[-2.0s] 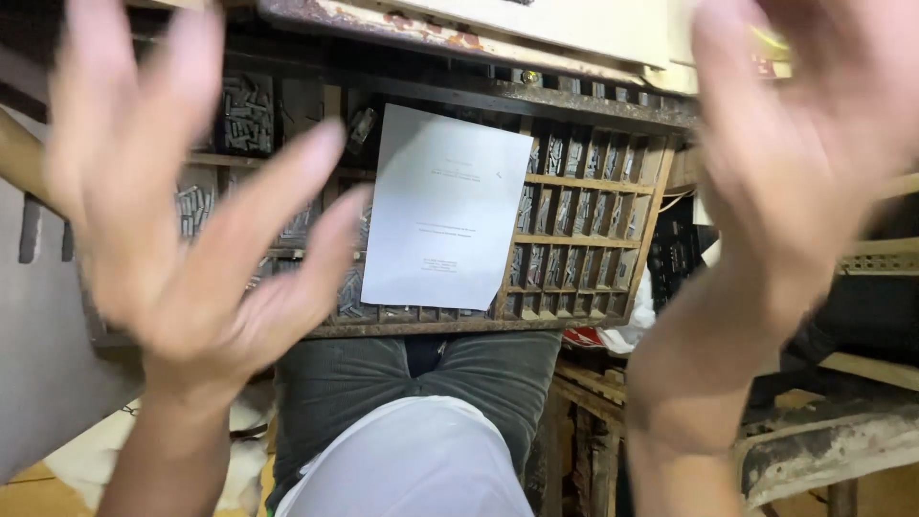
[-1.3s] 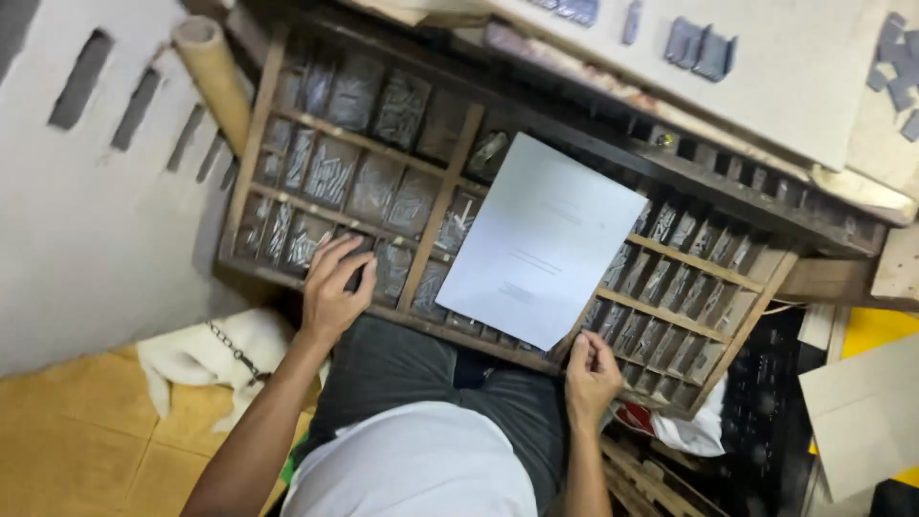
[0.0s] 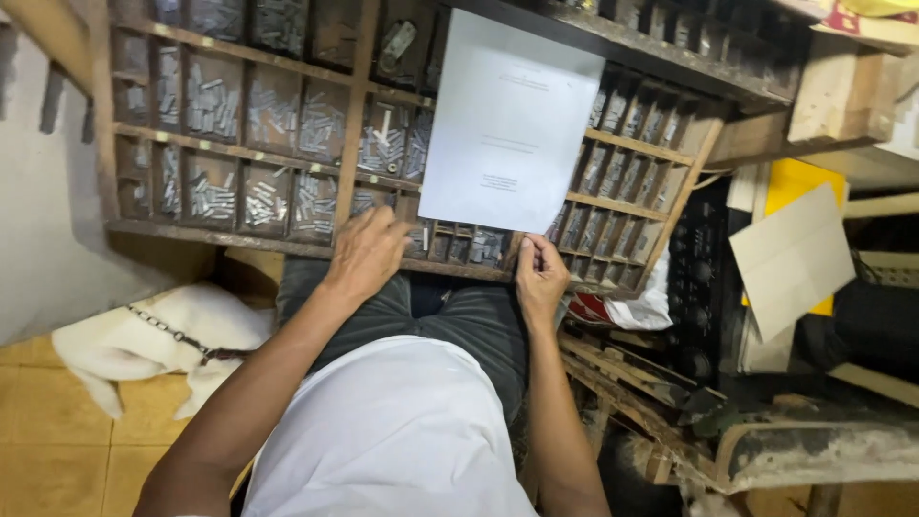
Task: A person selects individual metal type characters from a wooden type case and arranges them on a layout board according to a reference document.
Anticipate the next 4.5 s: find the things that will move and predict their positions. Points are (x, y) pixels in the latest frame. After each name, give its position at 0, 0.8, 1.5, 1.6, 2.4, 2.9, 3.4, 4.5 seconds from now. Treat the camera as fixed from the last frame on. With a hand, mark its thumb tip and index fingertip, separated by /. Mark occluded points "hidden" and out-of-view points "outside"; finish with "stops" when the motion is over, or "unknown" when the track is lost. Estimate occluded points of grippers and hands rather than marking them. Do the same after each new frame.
white printed reference sheet: (510, 124) (510, 124) (510, 124) (510, 124) (510, 124) (510, 124) (501, 123) (469, 145)
small row of metal type pieces: hidden (367, 254) (323, 263) (324, 262) (339, 248) (398, 233) (432, 217) hidden
left hand: (411, 239)/(408, 234) (366, 262)/(362, 268) (328, 267)/(321, 256) (330, 268)/(324, 257) (332, 253)/(349, 234) (397, 242)/(399, 221) (429, 222)/(434, 211) (401, 252)/(415, 237)
right hand: (529, 241)/(528, 233) (430, 249)/(430, 240) (425, 246)/(427, 232) (422, 246)/(425, 233) (395, 144)/(388, 136) (413, 163)/(412, 156) (459, 163)/(458, 159) (472, 257)/(468, 247)

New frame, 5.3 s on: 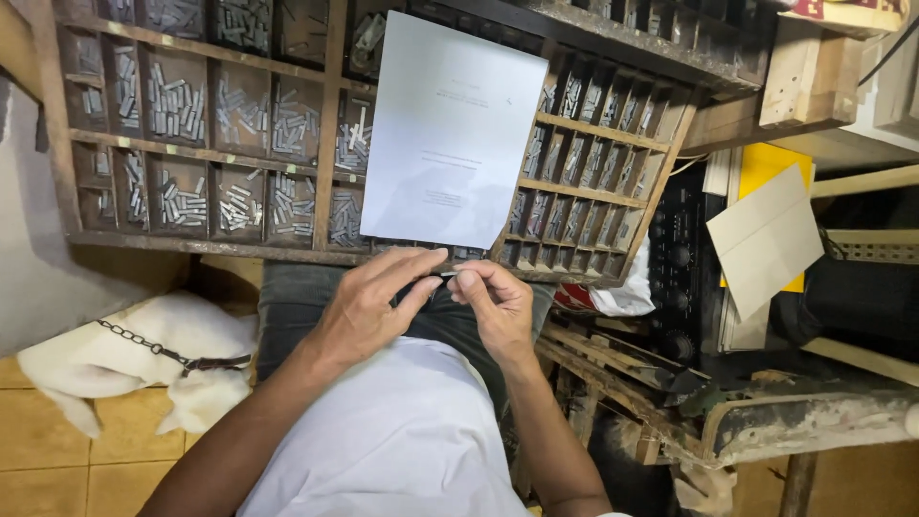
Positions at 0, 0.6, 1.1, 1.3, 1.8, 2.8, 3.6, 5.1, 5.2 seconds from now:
small row of metal type pieces: (442, 273) (455, 274) (470, 274) (475, 275) (477, 277) (516, 275) (439, 275) (505, 261) (508, 270)
left hand: (433, 280)/(448, 252) (449, 289)/(455, 265) (461, 284)/(470, 269) (469, 283)/(476, 264) (468, 284)/(478, 269) (504, 281)/(524, 273) (430, 282)/(442, 270) (496, 266)/(511, 245) (495, 273)/(517, 253)
right hand: (462, 271)/(455, 268) (576, 215)/(564, 207) (619, 164)/(623, 151) (619, 166)/(620, 156) (628, 169)/(624, 170) (518, 280)/(525, 254) (569, 162)/(571, 151) (524, 263)/(532, 248) (508, 275)/(508, 266)

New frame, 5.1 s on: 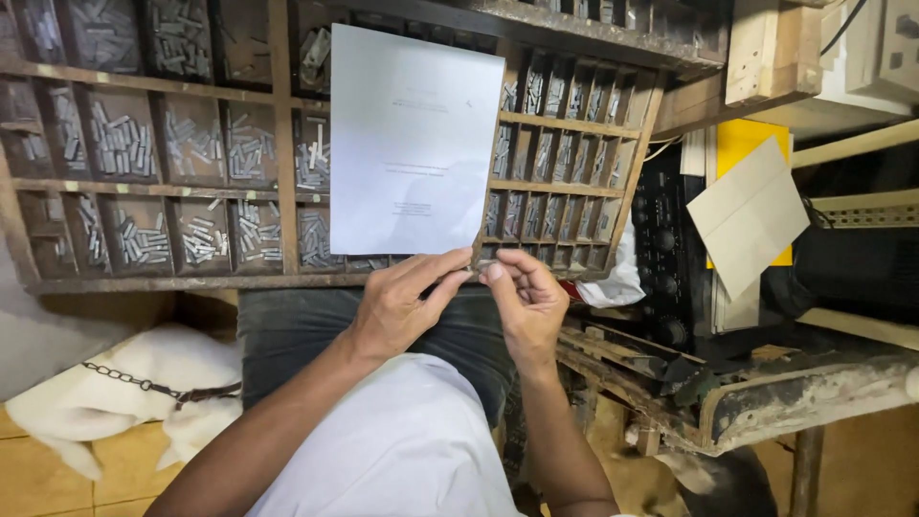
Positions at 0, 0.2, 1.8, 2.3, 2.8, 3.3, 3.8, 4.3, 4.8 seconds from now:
small row of metal type pieces: (471, 267) (475, 277) hidden (442, 273) (481, 290) (439, 284) (431, 267) (480, 257) (459, 258)
left hand: (461, 274)/(473, 252) (460, 281)/(479, 259) (441, 442)/(473, 441) (435, 279)/(446, 268) (473, 297)/(493, 279) (430, 290)/(442, 280) (426, 271)/(434, 263) (466, 267)/(485, 253) (409, 283)/(428, 263)
right hand: (493, 267)/(500, 250) (477, 281)/(475, 272) (547, 248)/(551, 244) (502, 273)/(500, 262) (486, 293)/(481, 284) (532, 197)/(527, 183) (503, 197)/(504, 195) (493, 261)/(512, 229) (576, 162)/(569, 155)

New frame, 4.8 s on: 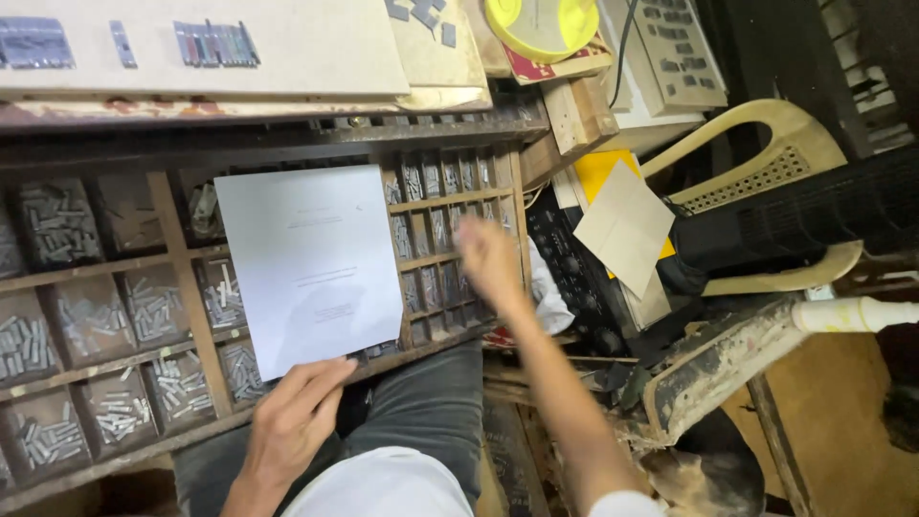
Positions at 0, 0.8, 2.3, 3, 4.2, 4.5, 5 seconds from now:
small row of metal type pieces: (375, 349) (339, 361) (382, 354) (384, 361) (393, 366) stops
left hand: (338, 387)/(350, 362) (340, 371)/(335, 354) (382, 358)/(373, 329) (386, 365)/(378, 340) (391, 370)/(395, 343) stops
right hand: (459, 232)/(454, 227) (486, 198)/(479, 195) (403, 352)/(391, 349) (399, 362)/(391, 358) (405, 361)/(406, 338) (416, 355)/(407, 331) (423, 353)/(410, 331)

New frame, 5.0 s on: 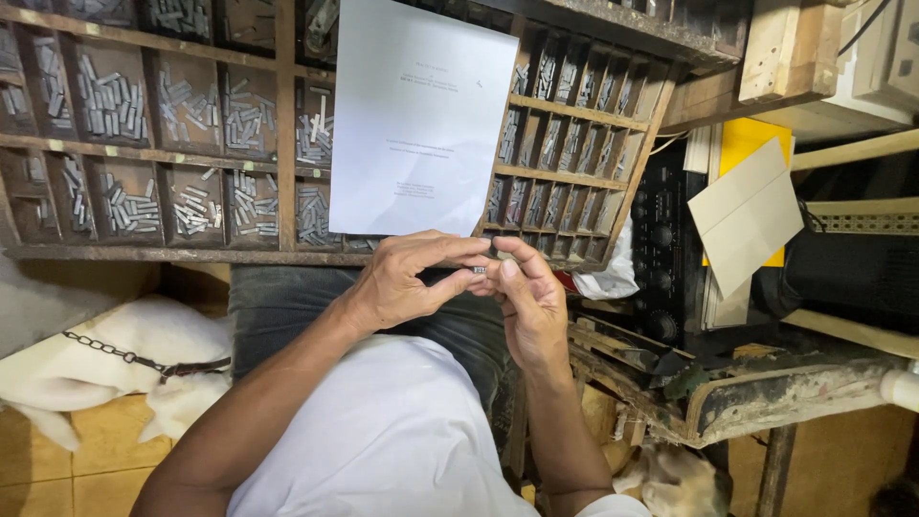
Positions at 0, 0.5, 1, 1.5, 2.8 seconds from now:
left hand: (476, 274)/(488, 246) (477, 275)/(489, 247) (477, 275)/(489, 247) (476, 275)/(489, 248) (471, 296)/(485, 235)
right hand: (510, 266)/(500, 238) (500, 267)/(497, 241) (500, 265)/(495, 241) (504, 272)/(496, 265) (470, 268)/(461, 264)

